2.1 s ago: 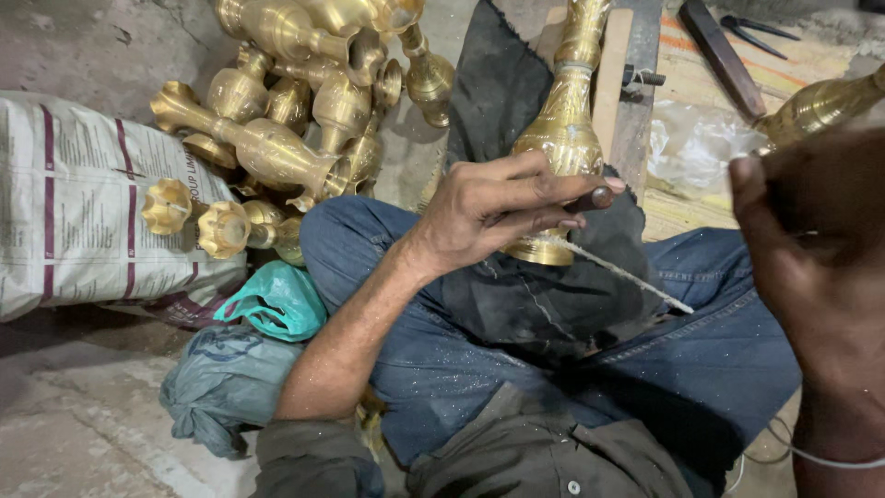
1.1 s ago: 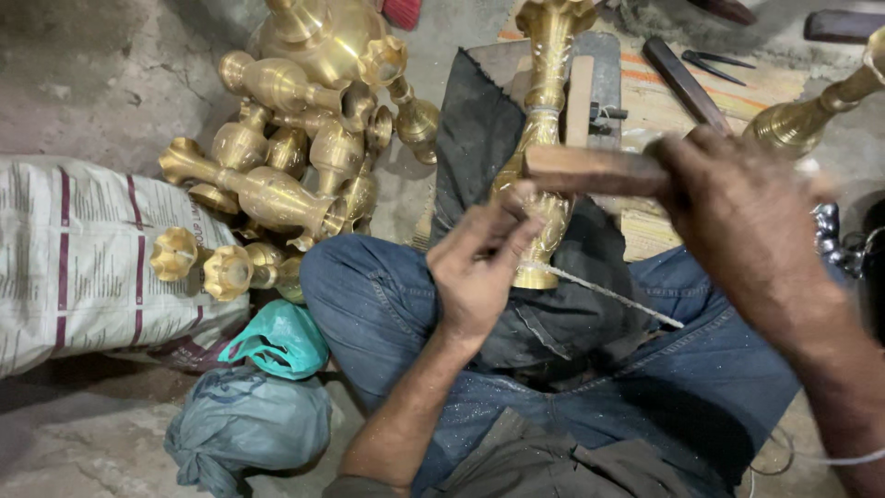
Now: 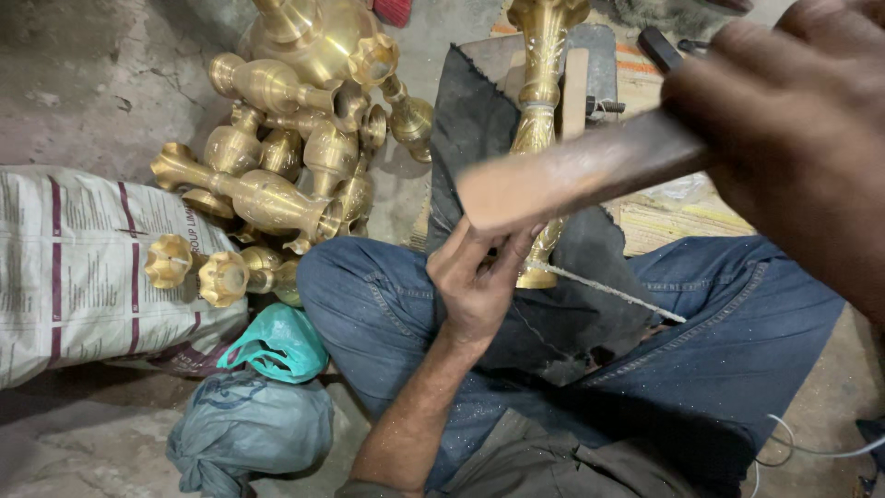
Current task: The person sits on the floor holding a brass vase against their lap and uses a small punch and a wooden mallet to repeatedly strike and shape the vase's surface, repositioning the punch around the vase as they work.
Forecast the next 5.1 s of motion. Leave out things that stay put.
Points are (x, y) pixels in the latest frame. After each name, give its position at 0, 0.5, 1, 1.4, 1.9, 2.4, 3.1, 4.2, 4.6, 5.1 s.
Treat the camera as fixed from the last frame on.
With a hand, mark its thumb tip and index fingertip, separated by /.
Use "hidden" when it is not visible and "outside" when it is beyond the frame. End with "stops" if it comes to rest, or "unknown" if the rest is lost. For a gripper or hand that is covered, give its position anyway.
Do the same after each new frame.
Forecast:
wooden mallet stick: (650, 149) (648, 152) (700, 120) (669, 153) (683, 142) (690, 119) (718, 135) (750, 125) (773, 149) (720, 168)
small metal punch: (495, 245) (499, 246) (522, 210) (525, 208) (529, 207) (539, 207) (552, 208) (557, 214) (557, 216) (548, 221)
left hand: (534, 225)/(518, 204) (536, 224)/(522, 202) (540, 227)/(521, 194) (545, 221)/(528, 209) (540, 227)/(526, 196) (544, 229)/(535, 189) (550, 234)/(542, 193) (551, 239)/(549, 198) (551, 244)/(550, 201) (541, 244)/(543, 213)
right hand: (678, 148)/(664, 100) (661, 160)/(679, 111) (680, 162)/(704, 100) (719, 156)/(709, 114) (670, 163)/(685, 106) (696, 174)/(701, 133) (713, 173)/(723, 130) (728, 173)/(742, 152) (717, 173)/(730, 164) (727, 184)/(733, 159)

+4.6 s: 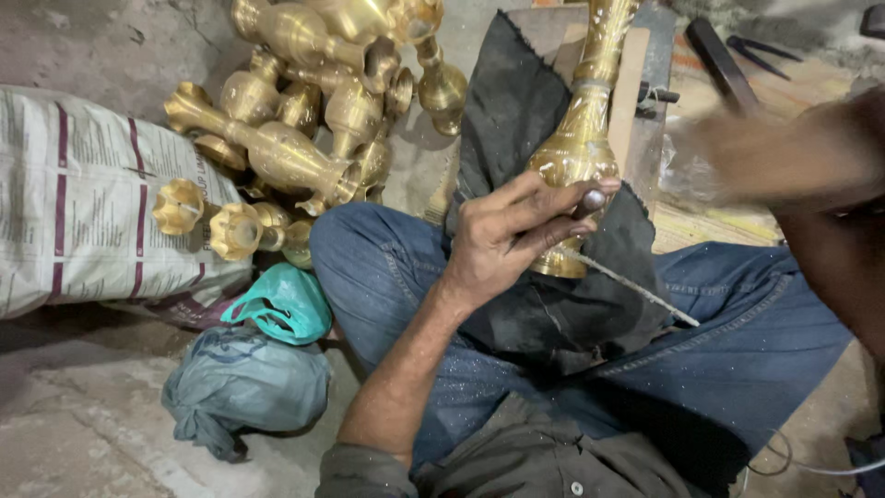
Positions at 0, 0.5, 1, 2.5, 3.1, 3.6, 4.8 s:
wooden mallet stick: (816, 159) (763, 172) (687, 187) (686, 117) (682, 129) (701, 125) (774, 73)
small metal punch: (586, 203) (576, 208) hidden (513, 215) (513, 215) (522, 215) (568, 171)
left hand: (574, 232)/(581, 188) (565, 231)/(573, 198) (538, 228)/(545, 211) (559, 197)/(537, 182) (557, 195)/(540, 180) (567, 187)/(556, 161) (576, 197)/(564, 151)
right hand: (753, 178)/(768, 170) (766, 189)/(780, 164) (717, 185)/(736, 164) (722, 124)/(726, 51) (741, 135)/(718, 57) (758, 111)/(752, 52) (731, 123)/(748, 55)

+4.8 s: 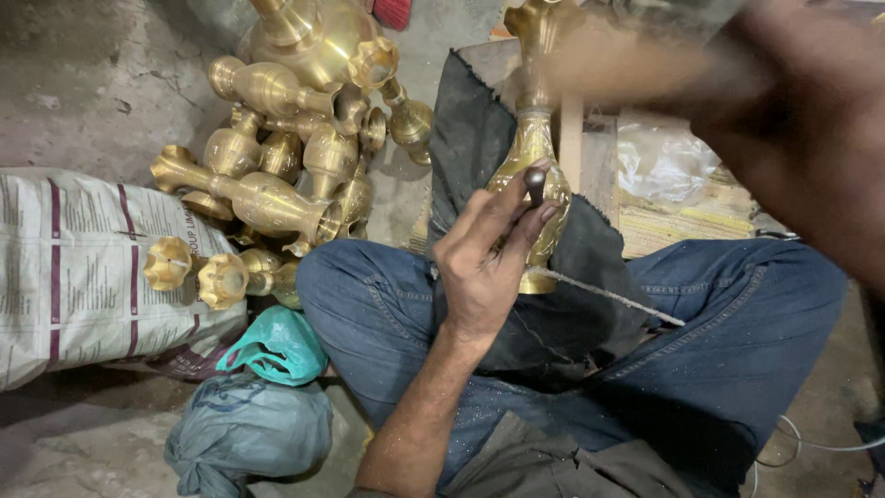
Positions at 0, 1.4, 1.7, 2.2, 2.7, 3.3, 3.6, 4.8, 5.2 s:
wooden mallet stick: (705, 80) (717, 64) (675, 134) (675, 144) (700, 138) (730, 125) (664, 163) (817, 167) (669, 203)
small metal punch: (534, 190) (546, 185) (546, 190) (550, 193) (553, 195) (555, 187) (559, 188) (572, 195) (565, 201)
left hand: (546, 213)/(526, 172) (549, 214)/(540, 171) (556, 211)/(548, 178) (558, 218)/(552, 180) (555, 216)/(550, 167) (552, 222)/(549, 174) (537, 223)/(539, 187) (560, 230)/(573, 183) (565, 231)/(580, 183)
right hand: (676, 130)/(678, 67) (693, 128)/(719, 88) (696, 161)/(706, 119) (697, 158)/(707, 116) (699, 156)/(711, 127) (692, 161)/(708, 136) (692, 179)/(697, 140) (690, 171)/(726, 168) (670, 209)/(705, 205)

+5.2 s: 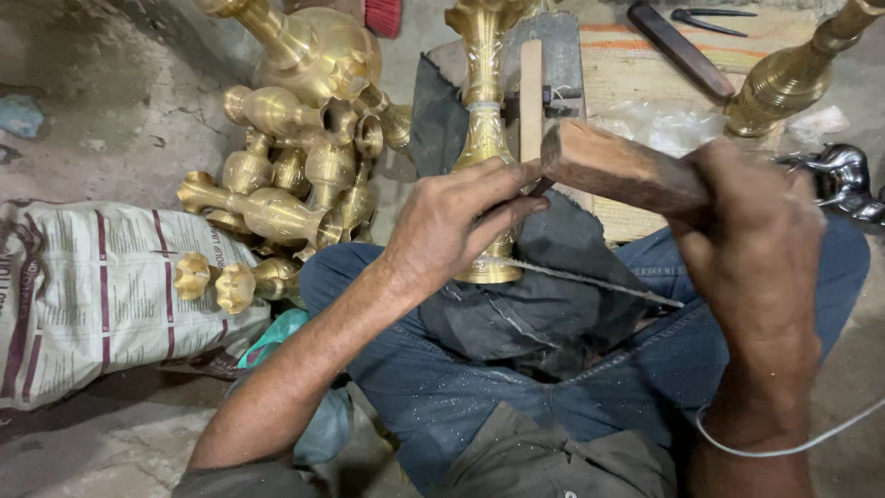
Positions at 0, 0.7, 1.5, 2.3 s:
wooden mallet stick: (650, 180) (654, 178) (754, 135) (687, 185)
small metal punch: (536, 188) (546, 180) (556, 172) (562, 172)
right hand: (652, 186)/(688, 178) (660, 198)/(686, 193) (658, 202)/(696, 168) (676, 210)/(699, 208)

